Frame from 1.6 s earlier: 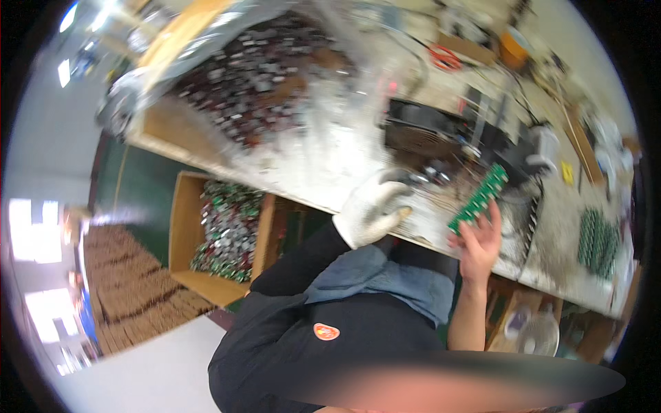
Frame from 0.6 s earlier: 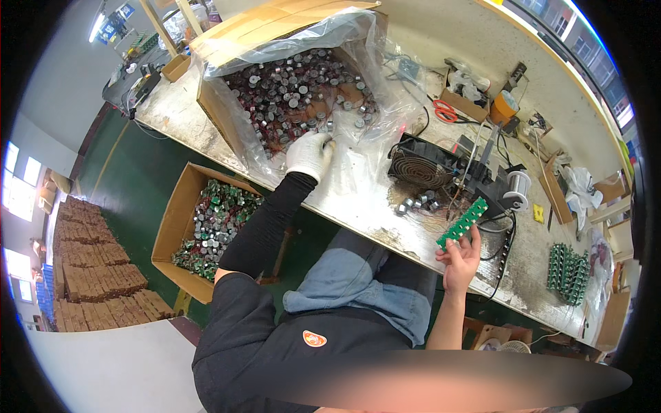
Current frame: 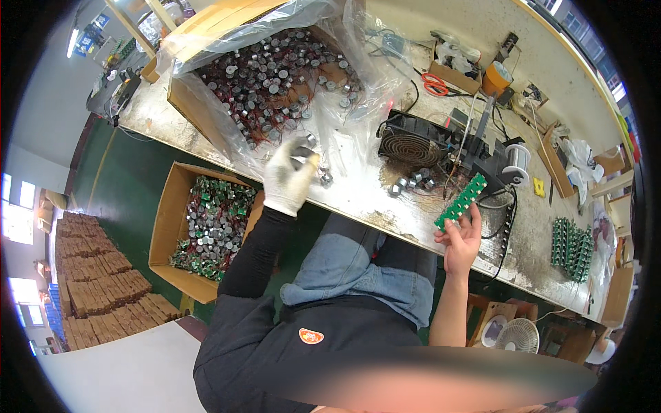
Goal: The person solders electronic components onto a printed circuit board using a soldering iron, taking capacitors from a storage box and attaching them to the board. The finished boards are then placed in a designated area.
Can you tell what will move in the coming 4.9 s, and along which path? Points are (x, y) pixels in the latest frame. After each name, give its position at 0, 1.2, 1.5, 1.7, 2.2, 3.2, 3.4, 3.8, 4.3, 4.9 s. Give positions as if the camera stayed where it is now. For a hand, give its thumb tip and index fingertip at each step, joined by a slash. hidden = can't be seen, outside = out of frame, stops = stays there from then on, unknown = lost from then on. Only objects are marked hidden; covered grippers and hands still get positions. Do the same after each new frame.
silver cylindrical component with wires: (311, 141) (365, 200) (364, 202) (359, 198) hidden hidden hidden hidden hidden hidden
left hand: (313, 156)/(303, 140) (351, 181)/(358, 182) (366, 169)/(369, 173) (372, 172)/(373, 172) (412, 214)/(408, 210) (426, 216)/(425, 220) stops

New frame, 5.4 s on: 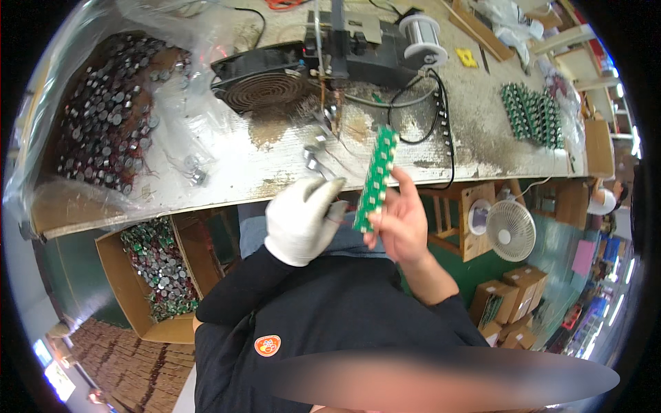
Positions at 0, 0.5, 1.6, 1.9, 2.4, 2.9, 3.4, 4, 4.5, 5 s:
green circuit board strip: (376, 179) (305, 214) (216, 132) (220, 127) (227, 123) (226, 126) (236, 120) (202, 148) (116, 279) hidden
left hand: (341, 205)/(340, 181) (330, 229)/(320, 213) (212, 141)/(218, 125) (206, 141)/(218, 124) (202, 141)/(212, 126) (205, 147)/(211, 129) (204, 144)/(205, 130) (214, 141)/(225, 137) (117, 270)/(114, 263) (144, 235)/(140, 235)
right hand: (371, 217)/(384, 167) (372, 192)/(366, 189) (238, 119)/(231, 124) (238, 113)/(231, 117) (239, 113)/(235, 110) (227, 130)/(239, 113) (222, 130)/(223, 127) (243, 254)/(245, 196) (370, 399)/(324, 397) (351, 399)/(313, 392)

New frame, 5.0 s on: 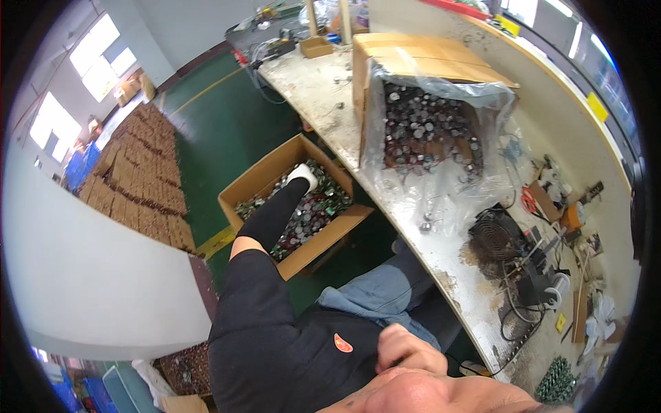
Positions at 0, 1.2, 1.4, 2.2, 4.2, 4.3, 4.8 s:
green circuit board strip: (517, 344) (517, 344) (517, 344) (520, 351) (469, 319) stops
left hand: (310, 181)/(304, 176) (402, 207)/(402, 199) (398, 187)/(397, 181) (407, 210)/(404, 198) (475, 287)/(470, 290) (475, 288)/(471, 291) (480, 291)/(476, 293)
right hand: (407, 401)/(396, 377) (433, 376)/(442, 355) (474, 384)/(488, 364) (526, 340)/(528, 343) (472, 317)/(486, 307) stops

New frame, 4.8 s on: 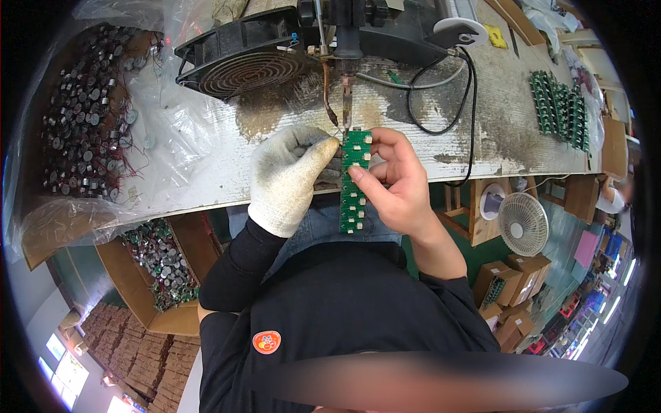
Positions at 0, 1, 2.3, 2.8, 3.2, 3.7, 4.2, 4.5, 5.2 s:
green circuit board strip: (355, 181) hidden (362, 157) (361, 151) (368, 155) (365, 155) (358, 159) (358, 162) (358, 168)
silver cylindrical component with wires: (154, 146) (154, 146) (154, 146) (165, 128) hidden hidden hidden hidden hidden
left hand: (330, 143)/(333, 142) (331, 149)/(332, 147) (191, 160)/(177, 153) (160, 146)/(156, 145) (169, 160)/(164, 156) (218, 153)/(218, 142) (323, 166)/(320, 160) (328, 159)/(323, 155) (326, 155)/(322, 150)

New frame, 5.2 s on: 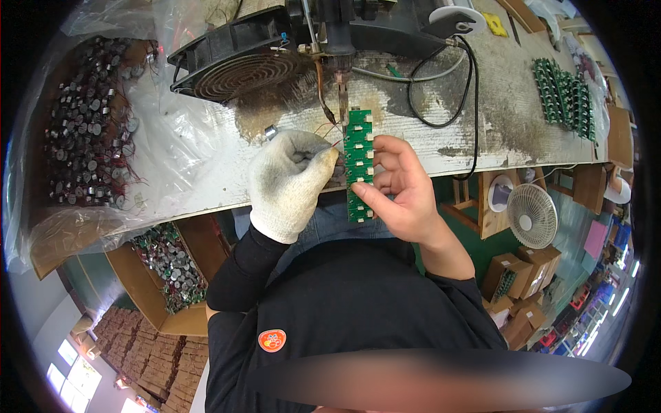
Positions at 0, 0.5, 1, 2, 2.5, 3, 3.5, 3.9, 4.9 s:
green circuit board strip: (359, 165) (359, 164) (358, 167) (357, 164) (360, 152) (372, 129) (372, 123) (368, 129) (360, 138)
left hand: (327, 153)/(323, 149) (328, 151)/(324, 146) (333, 152)/(327, 149) (333, 150)/(327, 149) (304, 167)/(290, 146) (128, 170)/(116, 166) (136, 142)/(136, 135) (77, 152)/(82, 139) (306, 158)/(305, 157)
right hand: (361, 190)/(370, 142) (360, 188)/(370, 143) (358, 190)/(369, 146) (356, 188)/(369, 143) (360, 174)/(373, 128) (372, 139)/(386, 105) (371, 137)/(385, 102) (368, 142)/(379, 106) (364, 161)/(368, 119)

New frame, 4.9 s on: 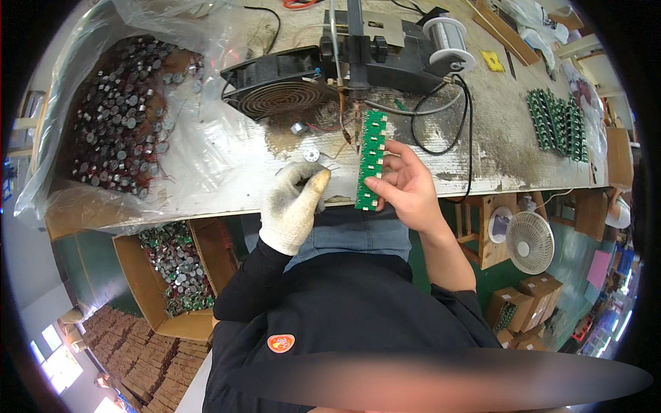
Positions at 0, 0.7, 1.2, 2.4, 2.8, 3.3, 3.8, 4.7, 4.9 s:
left hand: (324, 174)/(323, 175) (343, 170)/(346, 175) (342, 168)/(345, 173) (347, 162)/(348, 170) (345, 167)/(342, 168) (216, 149)/(206, 141) (190, 115)/(190, 112) (325, 173)/(324, 173) (345, 175)/(343, 176)
right hand: (373, 180)/(378, 146) (365, 195)/(374, 155) (365, 193)/(373, 155) (365, 197)/(374, 158) (364, 195)/(375, 155) (377, 172)/(388, 139) (374, 171)/(385, 140) (369, 194)/(379, 144) (368, 200)/(379, 148)

